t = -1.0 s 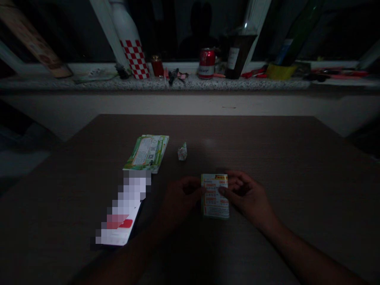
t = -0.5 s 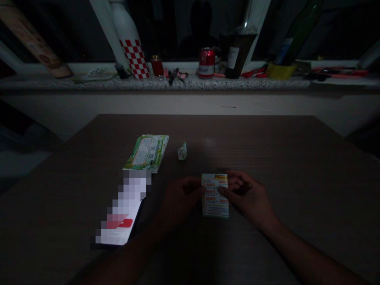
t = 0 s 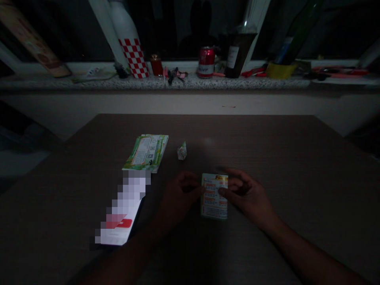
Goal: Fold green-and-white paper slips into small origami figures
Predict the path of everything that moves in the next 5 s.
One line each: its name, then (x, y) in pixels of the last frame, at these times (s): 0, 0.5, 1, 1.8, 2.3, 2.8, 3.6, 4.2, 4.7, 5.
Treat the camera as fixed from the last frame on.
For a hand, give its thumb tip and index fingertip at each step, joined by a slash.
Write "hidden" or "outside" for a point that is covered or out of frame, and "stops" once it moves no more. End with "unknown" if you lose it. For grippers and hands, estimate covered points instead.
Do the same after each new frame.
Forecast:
right hand: (221, 190)/(223, 172) (220, 189)/(224, 172) (220, 189)/(224, 171) (221, 189)/(224, 171) (220, 189)/(224, 171) (221, 189)/(224, 171) (220, 192)/(223, 172) (219, 190)/(222, 170) (225, 183)/(227, 168) (219, 191)/(217, 178)

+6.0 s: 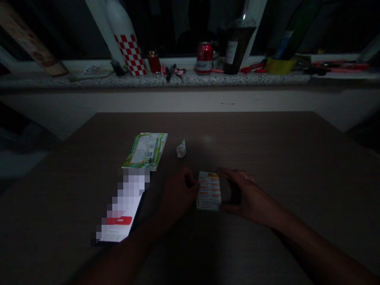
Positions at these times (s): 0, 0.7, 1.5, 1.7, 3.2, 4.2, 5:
green-and-white printed paper slip: (209, 191) (223, 185) (218, 192) (222, 197) (219, 188) (218, 179) (219, 183)
left hand: (198, 184)/(194, 184) (208, 194)/(211, 195) (217, 210)/(220, 205) (216, 197)/(217, 193) (209, 187)/(208, 190) (205, 190)/(204, 192) (214, 196)/(217, 174)
right hand: (225, 206)/(219, 171) (233, 176)/(227, 180) (225, 191)/(221, 191) (224, 190)/(221, 193) (225, 191)/(223, 193) (241, 176)/(242, 178) (228, 192)/(226, 195)

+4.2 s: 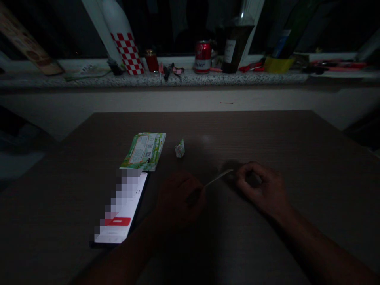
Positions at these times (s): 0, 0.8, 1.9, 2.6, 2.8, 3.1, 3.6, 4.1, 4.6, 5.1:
green-and-white printed paper slip: (216, 179) (217, 183) (215, 191) (217, 187) (216, 182) (214, 186) (212, 184) (220, 222) (224, 222) (219, 211)
left hand: (203, 189)/(203, 192) (212, 196)/(215, 173) (213, 195)/(213, 196) (204, 191)/(210, 187) (203, 189)/(210, 183) (192, 184)/(203, 177) (198, 178)/(200, 174) (214, 194)/(214, 186) (218, 208)/(218, 202) (219, 207)/(218, 199)
right hand: (240, 175)/(240, 177) (226, 191)/(225, 194) (221, 200)/(220, 199) (226, 190)/(226, 191) (233, 180)/(232, 182) (236, 177)/(234, 178) (227, 180)/(227, 182) (227, 227)/(216, 210) (224, 228)/(217, 215) (228, 220)/(221, 212)

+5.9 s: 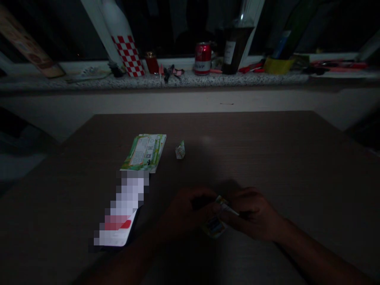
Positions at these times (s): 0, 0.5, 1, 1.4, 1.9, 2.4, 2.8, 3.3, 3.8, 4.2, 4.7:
green-and-white printed paper slip: (218, 215) (218, 217) (218, 219) (222, 211) (218, 195) stops
left hand: (220, 208)/(221, 206) (219, 207)/(221, 212) (219, 208)/(220, 212) (217, 203)/(218, 206) (211, 193)/(215, 193) (210, 195)/(215, 195) (212, 201)/(215, 197) stops
right hand: (222, 216)/(235, 228) (222, 217)/(238, 231) (222, 220)/(230, 234) (224, 214)/(221, 206) (224, 196)/(221, 190) (223, 197)/(220, 191) (225, 200)/(221, 196) (224, 202)/(221, 197) (227, 203)/(222, 199) stops

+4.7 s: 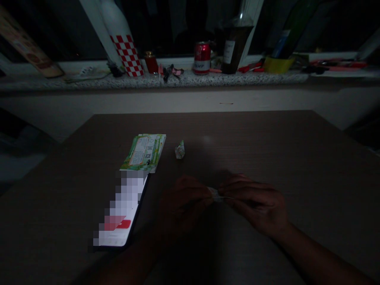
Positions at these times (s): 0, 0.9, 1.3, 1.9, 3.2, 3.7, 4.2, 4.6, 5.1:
green-and-white printed paper slip: (216, 195) (215, 188) (212, 184) (215, 186) (214, 190) (216, 192) (214, 191) stops
left hand: (210, 200)/(216, 199) (210, 201)/(212, 190) (212, 200)/(215, 204) (212, 199)/(213, 204) (211, 198)/(215, 201) (215, 202)/(218, 204) (211, 201)/(217, 202) (210, 199)/(216, 202) (201, 195)/(205, 195)
right hand: (227, 201)/(222, 199) (229, 202)/(223, 200) (227, 203)/(217, 207) (228, 204)/(219, 208) (224, 203)/(220, 199) (225, 205)/(223, 204) (224, 202)/(221, 200) (223, 198)/(218, 198) (227, 189)/(222, 188)

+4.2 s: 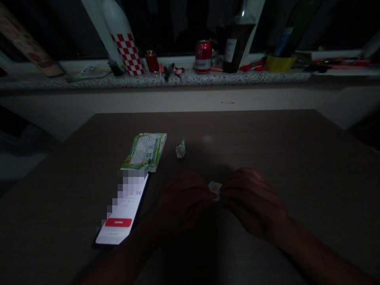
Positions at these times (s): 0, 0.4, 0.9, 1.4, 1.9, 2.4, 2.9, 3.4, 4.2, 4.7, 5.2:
green-and-white printed paper slip: (215, 190) (213, 191) (214, 189) (217, 190) (219, 198) (219, 198) (207, 186) (207, 184) (212, 199) (210, 195) (208, 191)
left hand: (212, 200)/(218, 201) (211, 199)/(217, 201) (202, 194)/(207, 194) (212, 195)/(215, 195) (211, 200)/(212, 204) (207, 200)/(205, 206) (201, 194)/(197, 198) (210, 197)/(213, 193) (209, 201)/(208, 201) (206, 195)/(204, 196) (185, 179)/(182, 183)
right hand: (225, 202)/(222, 200) (224, 198)/(219, 197) (229, 189)/(224, 188) (229, 196)/(226, 192) (218, 198)/(219, 201) (224, 195)/(226, 200) (239, 181)/(238, 184) (217, 198)/(209, 191) (216, 204)/(211, 204) (219, 203)/(213, 204) (226, 196)/(223, 197)

